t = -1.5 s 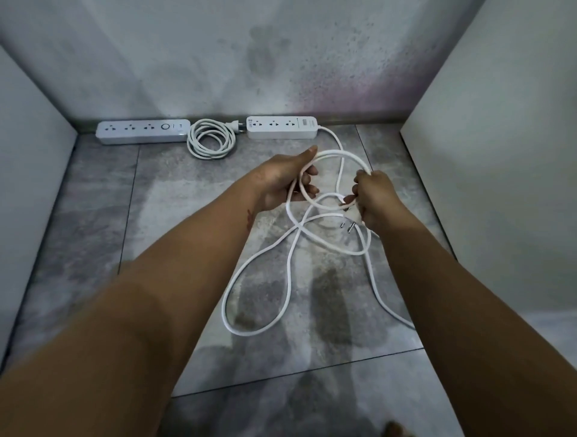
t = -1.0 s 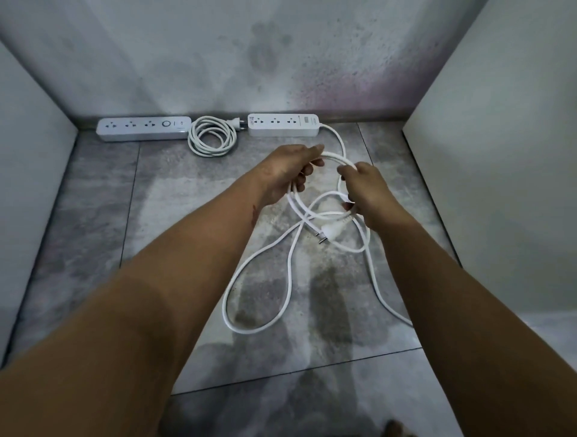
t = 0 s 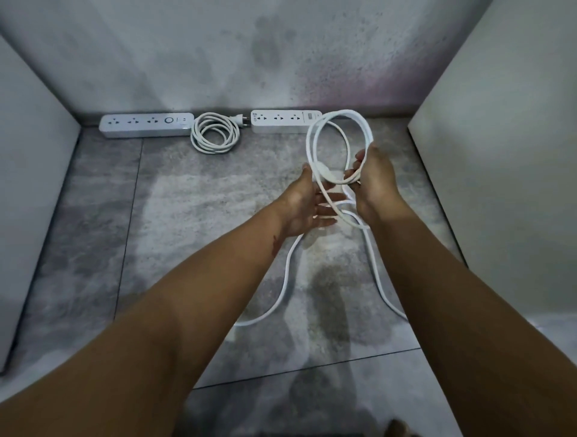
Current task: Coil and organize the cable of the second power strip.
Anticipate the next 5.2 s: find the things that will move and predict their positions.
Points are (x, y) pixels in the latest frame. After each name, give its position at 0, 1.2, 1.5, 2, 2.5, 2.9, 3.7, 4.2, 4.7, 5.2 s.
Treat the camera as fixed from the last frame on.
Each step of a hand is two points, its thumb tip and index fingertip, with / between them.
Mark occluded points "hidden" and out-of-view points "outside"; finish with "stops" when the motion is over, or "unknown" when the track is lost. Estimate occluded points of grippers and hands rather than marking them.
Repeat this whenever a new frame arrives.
white power cable with plug: (339, 162) (336, 192) (341, 192) (326, 188) (331, 187) (333, 183) (359, 175) (336, 189) (338, 179) (347, 172)
left hand: (305, 164)/(343, 191) (344, 156)/(334, 164) (324, 138)/(336, 169) (308, 143)/(303, 164) (307, 139)/(314, 167) (312, 134)/(318, 163) (333, 153)/(340, 171) (322, 147)/(324, 161) (314, 131)/(324, 163) (324, 135)/(318, 156)
right hand: (370, 146)/(354, 156) (362, 172)/(366, 175) (359, 181)/(360, 188) (353, 157)/(345, 171) (344, 156)/(341, 170) (347, 172)/(357, 170) (385, 166)/(384, 157) (351, 162)/(350, 167) (353, 153)/(350, 167) (378, 138)/(363, 158)

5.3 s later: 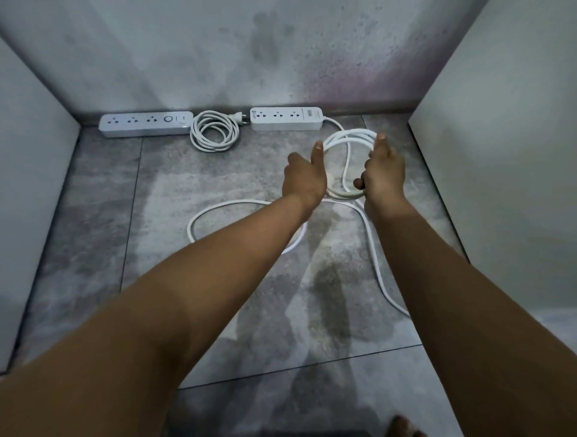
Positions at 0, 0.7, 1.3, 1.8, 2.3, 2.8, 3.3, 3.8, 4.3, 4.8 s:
white power cable with plug: (345, 166) (323, 167) (332, 189) (321, 190) (340, 175) (321, 180) (333, 173) (332, 170) (349, 147) (339, 153)
left hand: (318, 139)/(306, 163) (303, 128)/(311, 160) (339, 143)/(332, 179) (334, 146)/(320, 165) (326, 159)/(324, 181) (326, 125)/(312, 152) (327, 129)/(325, 164) (318, 119)/(318, 170) (304, 126)/(320, 188) (306, 128)/(322, 150)
right hand: (383, 134)/(364, 148) (344, 167)/(342, 186) (353, 177)/(354, 163) (333, 178)/(344, 171) (364, 164)/(368, 169) (331, 163)/(339, 165) (350, 166)/(348, 170) (348, 159)/(346, 158) (367, 152)/(364, 145) (330, 165)/(318, 169)

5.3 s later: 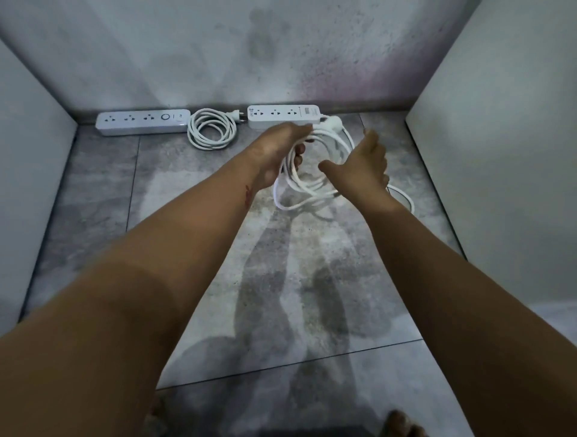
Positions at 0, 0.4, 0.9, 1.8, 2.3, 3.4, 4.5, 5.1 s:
white power cable with plug: (314, 164) (319, 178) (338, 161) (334, 162) (331, 164) (347, 149) (350, 175) (338, 178)
left hand: (307, 129)/(310, 141) (329, 137)/(330, 152) (324, 155)/(325, 166) (319, 118)/(325, 156) (335, 100)/(334, 149) (321, 123)/(336, 153) (345, 142)/(342, 179) (339, 132)/(337, 165)
right hand: (321, 159)/(369, 130) (328, 153)/(339, 148) (350, 148)/(356, 160) (351, 148)/(349, 149) (342, 143)/(338, 147) (345, 166)/(330, 165) (371, 163)/(378, 172) (348, 175)/(362, 167)

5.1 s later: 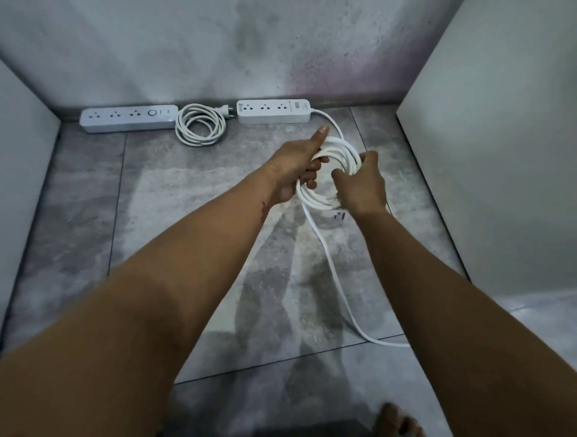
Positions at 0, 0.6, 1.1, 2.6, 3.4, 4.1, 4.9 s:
white power cable with plug: (328, 173) (343, 171) (326, 167) (333, 148) (320, 197) (342, 176) (333, 178)
left hand: (328, 126)/(328, 160) (330, 155)/(327, 189) (310, 128)/(311, 160) (315, 137)/(329, 169) (340, 148)/(331, 186) (327, 148)/(335, 177) (327, 132)/(323, 166)

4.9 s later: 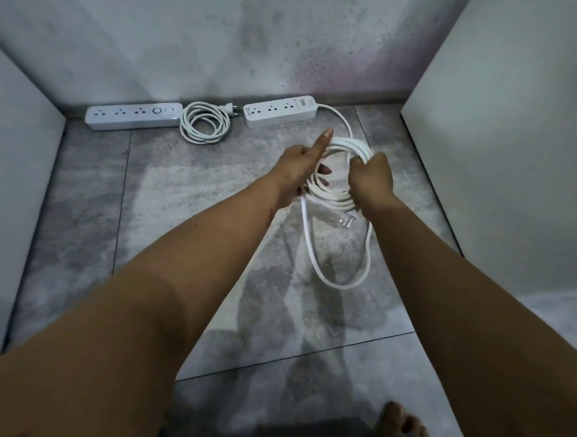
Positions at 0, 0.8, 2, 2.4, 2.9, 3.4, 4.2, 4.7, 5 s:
white power cable with plug: (337, 177) (333, 163) (332, 157) (339, 175) (347, 148) (349, 151) (350, 138) (350, 129) (352, 128)
left hand: (332, 130)/(328, 165) (340, 120)/(331, 146) (330, 150)/(330, 152) (339, 164)/(340, 158) (340, 132)/(341, 141) (354, 131)/(352, 133) (341, 134)/(344, 170) (337, 125)/(350, 159) (336, 126)/(353, 161)
right hand: (355, 157)/(362, 160) (344, 150)/(341, 148) (344, 151)/(378, 107) (346, 148)/(356, 140) (359, 148)/(363, 159) (356, 130)/(366, 122) (377, 126)/(382, 115) (370, 128)/(382, 123) (371, 128)/(380, 123)

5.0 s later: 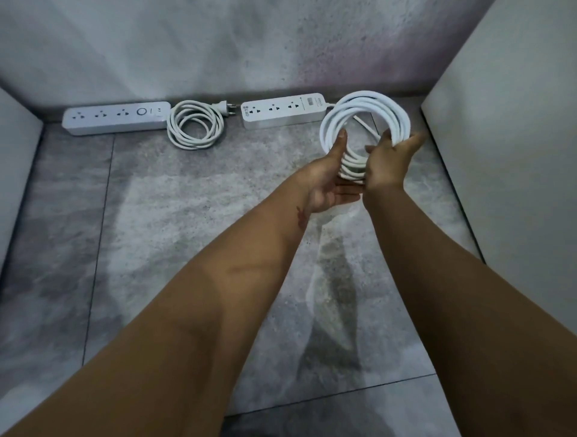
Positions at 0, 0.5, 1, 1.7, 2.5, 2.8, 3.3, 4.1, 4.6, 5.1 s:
white power cable with plug: (363, 134) (359, 134) (350, 136) (357, 161) (354, 146) (349, 142) (342, 135) (359, 115) (354, 113) (345, 114)
left hand: (343, 133)/(363, 174) (346, 131)/(358, 151) (331, 156)/(317, 146) (349, 152)/(346, 132) (343, 139)/(339, 135) (342, 135)/(345, 124) (335, 105)/(323, 98) (292, 123)/(275, 102) stops
right hand: (386, 135)/(398, 128) (368, 151)/(377, 159) (340, 155)/(345, 169) (370, 146)/(371, 113) (363, 137)/(379, 137) (350, 123)/(379, 97) (348, 113)/(355, 122) (369, 95)/(379, 109) (367, 97)/(384, 103) (355, 93)/(359, 82)

